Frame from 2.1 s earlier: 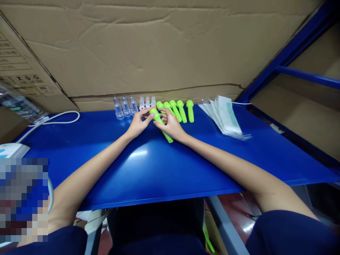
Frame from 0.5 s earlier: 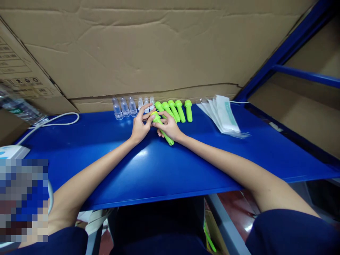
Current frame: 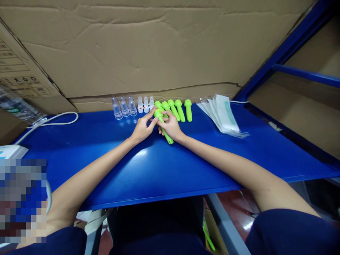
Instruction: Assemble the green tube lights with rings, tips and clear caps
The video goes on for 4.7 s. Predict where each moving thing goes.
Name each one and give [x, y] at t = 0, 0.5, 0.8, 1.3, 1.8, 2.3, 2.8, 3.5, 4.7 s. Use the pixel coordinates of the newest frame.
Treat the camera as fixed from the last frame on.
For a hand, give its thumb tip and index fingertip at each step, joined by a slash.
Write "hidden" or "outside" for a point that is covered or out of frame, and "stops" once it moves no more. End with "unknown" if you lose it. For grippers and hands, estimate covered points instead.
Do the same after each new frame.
left hand: [159, 118]/[160, 108] [159, 119]/[160, 111] [159, 119]/[159, 109] [158, 118]/[159, 111] [153, 119]/[159, 112] [154, 117]/[155, 113] [152, 117]/[152, 114] stops

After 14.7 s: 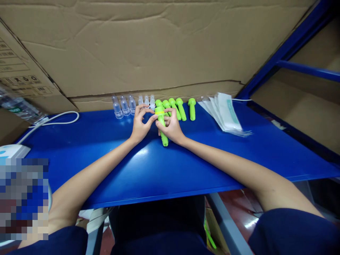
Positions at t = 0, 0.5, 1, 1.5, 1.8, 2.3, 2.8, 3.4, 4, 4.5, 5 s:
left hand: [157, 115]/[154, 114] [156, 115]/[156, 111] [157, 115]/[154, 113] [157, 115]/[155, 112] [157, 115]/[155, 112] [157, 115]/[155, 113] [157, 115]/[155, 113] [154, 113]/[150, 108] [152, 114]/[156, 111] [152, 116]/[157, 111] [154, 118]/[159, 111]
right hand: [152, 122]/[164, 114] [155, 117]/[155, 114] [152, 122]/[162, 113] [152, 121]/[163, 112] [152, 121]/[163, 113] [153, 121]/[162, 113] [153, 121]/[161, 113] [152, 121]/[163, 113] [157, 113]/[155, 110] [158, 114]/[157, 107] [156, 115]/[158, 106]

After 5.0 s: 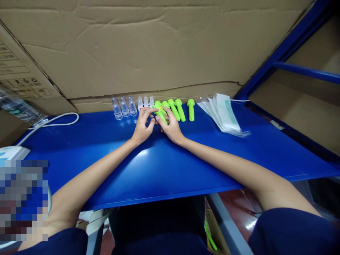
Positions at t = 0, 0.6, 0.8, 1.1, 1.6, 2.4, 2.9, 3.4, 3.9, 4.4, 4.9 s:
green tube light handle: [165, 123] [164, 120] [164, 121] [162, 119] [162, 118] [161, 119] [159, 120] stops
thin yellow ring: [161, 113] [161, 109] [160, 109] [158, 109] [158, 109] [157, 111] [154, 113] stops
white light tip: [140, 108] [140, 108] [140, 108] [140, 108] [141, 108] [140, 108] [140, 103] [144, 106] [144, 107] [145, 109] [147, 107]
left hand: [154, 119]/[158, 111] [155, 119]/[157, 104] [143, 114]/[145, 101] [140, 112]/[142, 98] [140, 110]/[143, 102] [138, 107]/[141, 102] [133, 95]/[135, 99] [139, 96]/[141, 101] [140, 97]/[141, 102] [144, 101]/[147, 104] [146, 103]/[149, 95]
right hand: [155, 116]/[158, 107] [158, 113]/[162, 110] [157, 113]/[161, 110] [156, 115]/[159, 110] [156, 116]/[157, 110] [155, 116]/[158, 111] [152, 119]/[155, 113] [151, 121]/[153, 114] [151, 122]/[153, 115] [151, 122]/[152, 115] [151, 121]/[154, 113]

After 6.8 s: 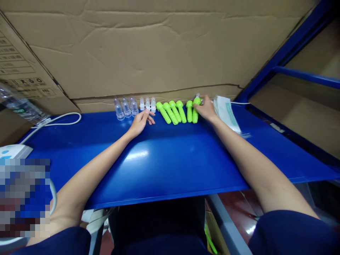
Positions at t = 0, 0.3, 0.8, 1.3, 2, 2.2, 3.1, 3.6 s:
green tube light handle: [195, 111] [194, 112] [196, 114] [201, 116] hidden hidden hidden hidden
left hand: [150, 108]/[155, 116] [150, 108]/[155, 117] [150, 107]/[155, 117] [151, 107]/[155, 118] [150, 109]/[154, 118] [150, 109]/[154, 117] [155, 107]/[156, 101] [157, 113]/[156, 110]
right hand: [193, 102]/[197, 96] [192, 106]/[196, 99] [193, 108]/[194, 103] [194, 110]/[193, 103] [187, 104]/[189, 100] [184, 109]/[183, 105] [185, 108]/[185, 106] [186, 110]/[189, 104]

